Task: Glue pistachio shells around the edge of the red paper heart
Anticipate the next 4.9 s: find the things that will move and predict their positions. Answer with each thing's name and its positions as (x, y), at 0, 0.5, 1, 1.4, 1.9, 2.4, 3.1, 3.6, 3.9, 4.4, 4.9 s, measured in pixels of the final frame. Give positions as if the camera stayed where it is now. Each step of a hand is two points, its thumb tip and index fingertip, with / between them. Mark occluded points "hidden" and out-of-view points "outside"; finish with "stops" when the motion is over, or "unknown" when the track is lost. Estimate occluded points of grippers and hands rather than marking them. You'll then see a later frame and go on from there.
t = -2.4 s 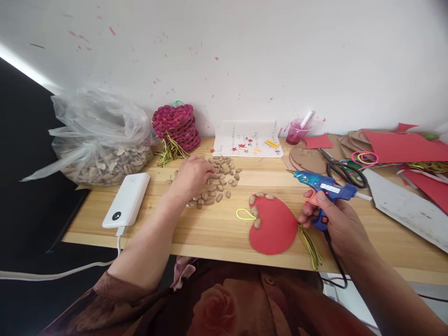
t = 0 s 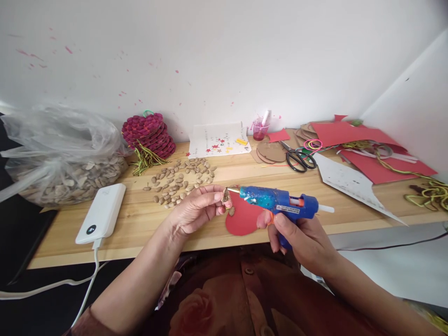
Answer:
blue hot glue gun: (281, 203) (280, 203) (278, 202) (279, 201) (277, 200) (278, 201) (280, 200) (279, 210) stops
left hand: (225, 195)/(226, 201) (225, 196)/(226, 199) (225, 195)/(226, 197) (225, 195)/(227, 196) (224, 195)/(226, 198) (225, 195)/(226, 196) (225, 194)/(226, 194) (225, 193)/(225, 194) (225, 192)/(225, 192) stops
right hand: (273, 214)/(263, 227) (272, 213)/(263, 227) (270, 212)/(263, 227) (271, 211)/(263, 225) (270, 210)/(264, 225) (269, 211)/(264, 226) (271, 210)/(265, 224) (272, 222)/(266, 235) stops

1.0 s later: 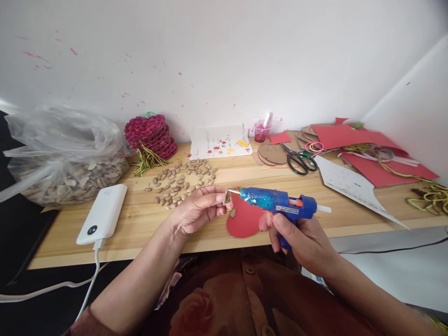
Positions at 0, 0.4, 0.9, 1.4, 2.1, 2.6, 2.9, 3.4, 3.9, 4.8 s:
blue hot glue gun: (281, 204) (281, 203) (280, 203) (280, 203) (282, 203) (281, 213) stops
right hand: (273, 215)/(265, 229) (273, 213)/(265, 227) (272, 212)/(266, 227) (272, 214)/(266, 228) (274, 212)/(267, 226) (274, 224)/(268, 237) (273, 225)/(268, 239) (272, 223)/(268, 237) (271, 223)/(269, 239) (271, 224)/(272, 240)

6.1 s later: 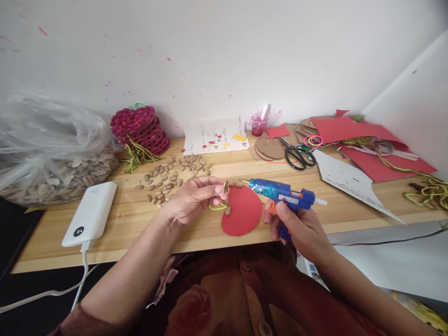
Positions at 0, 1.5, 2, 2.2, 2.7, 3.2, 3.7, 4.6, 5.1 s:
blue hot glue gun: (283, 194) (285, 171) stops
pistachio shell: (226, 188) (252, 187) (251, 189) (251, 189) (251, 189) (250, 189) (250, 190) hidden hidden
left hand: (227, 189)/(225, 187) (250, 186)/(249, 190) (252, 188)/(248, 193) (251, 188)/(247, 193) (252, 188)/(247, 194) (251, 188)/(248, 194) (250, 189)/(250, 193) (239, 208)/(251, 190) (241, 208)/(250, 192)
right hand: (275, 202)/(268, 212) (283, 169)/(272, 179) (281, 170)/(271, 180) stops

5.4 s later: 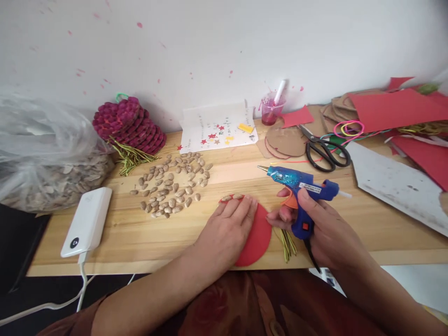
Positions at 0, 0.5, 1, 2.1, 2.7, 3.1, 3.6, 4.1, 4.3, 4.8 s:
blue hot glue gun: (305, 188) (327, 198) (335, 188) (325, 196) (325, 195) (326, 194) (326, 196) (325, 196) stops
left hand: (246, 222)/(254, 203) (245, 218)/(254, 202) (251, 219)/(254, 202) (250, 220)/(250, 207) (250, 219)/(251, 206) (250, 219)/(250, 208) (251, 219)/(249, 210) (251, 219)/(250, 212) (251, 219)/(250, 211) (250, 220)/(249, 215)
right hand: (297, 188)/(284, 196) (324, 198)/(302, 203) (335, 183)/(311, 194) (310, 198)/(305, 200) (308, 200)/(306, 200) (310, 201)/(303, 199) (308, 202)/(305, 200) (306, 203)/(304, 199) (304, 203)/(302, 199) (302, 203)/(303, 199)

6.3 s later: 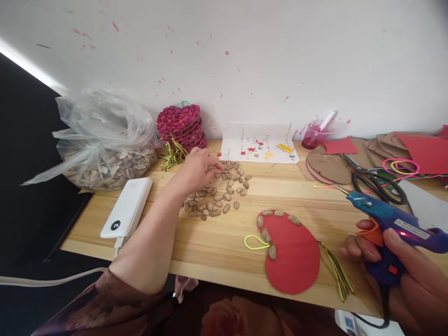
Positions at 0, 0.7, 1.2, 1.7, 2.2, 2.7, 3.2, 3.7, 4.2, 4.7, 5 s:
blue hot glue gun: (395, 224) (394, 224) (392, 222) (393, 223) (391, 223) (368, 194) (297, 177) (299, 178) (320, 169) (361, 177) (369, 185)
pistachio shell: hidden hidden hidden hidden hidden (246, 188) (270, 204) (274, 204) (268, 187) hidden hidden
left hand: (219, 168)/(222, 170) (212, 161)/(208, 168) (220, 179)/(223, 179) (219, 177)/(220, 179) (214, 180)/(219, 182) (242, 183)/(244, 184) (266, 199)/(267, 201) (269, 206)/(275, 204) (268, 191)/(265, 186) (219, 176)/(221, 177) (220, 178)/(223, 181)
right hand: (373, 229)/(368, 233) (372, 230)/(368, 232) (374, 224)/(367, 229) (372, 226)/(369, 230) (371, 227)/(369, 231) (333, 199)/(331, 200) (271, 201)/(274, 188) (278, 203)/(279, 189) (290, 190)/(295, 180) (329, 190)/(336, 188) (331, 195)/(337, 195)

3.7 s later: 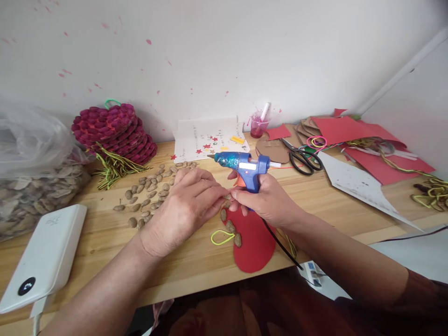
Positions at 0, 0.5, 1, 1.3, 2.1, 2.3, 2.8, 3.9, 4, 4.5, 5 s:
blue hot glue gun: (245, 166) (259, 155) (291, 156) (297, 161) (308, 156) (303, 157) (310, 155) (299, 159) stops
pistachio shell: (229, 196) (219, 181) hidden hidden hidden hidden hidden hidden hidden hidden hidden
left hand: (224, 200)/(229, 196) (219, 186)/(218, 181) (173, 181)/(177, 181) (176, 182)/(181, 184) (163, 169)/(161, 171) (163, 169)/(162, 170) (161, 171)/(155, 174) (154, 179)/(175, 171) (154, 176)/(174, 169) (169, 176)/(185, 165) (178, 176)/(197, 166)
right hand: (231, 194)/(231, 181) (240, 179)/(244, 169) (273, 171)/(278, 168) (274, 175)/(280, 173) (283, 166)/(286, 162) (280, 172)/(282, 165) (284, 165)/(287, 160) (277, 176)/(290, 172) (277, 175)/(289, 172) (276, 177)/(287, 172) (276, 176)/(284, 170)

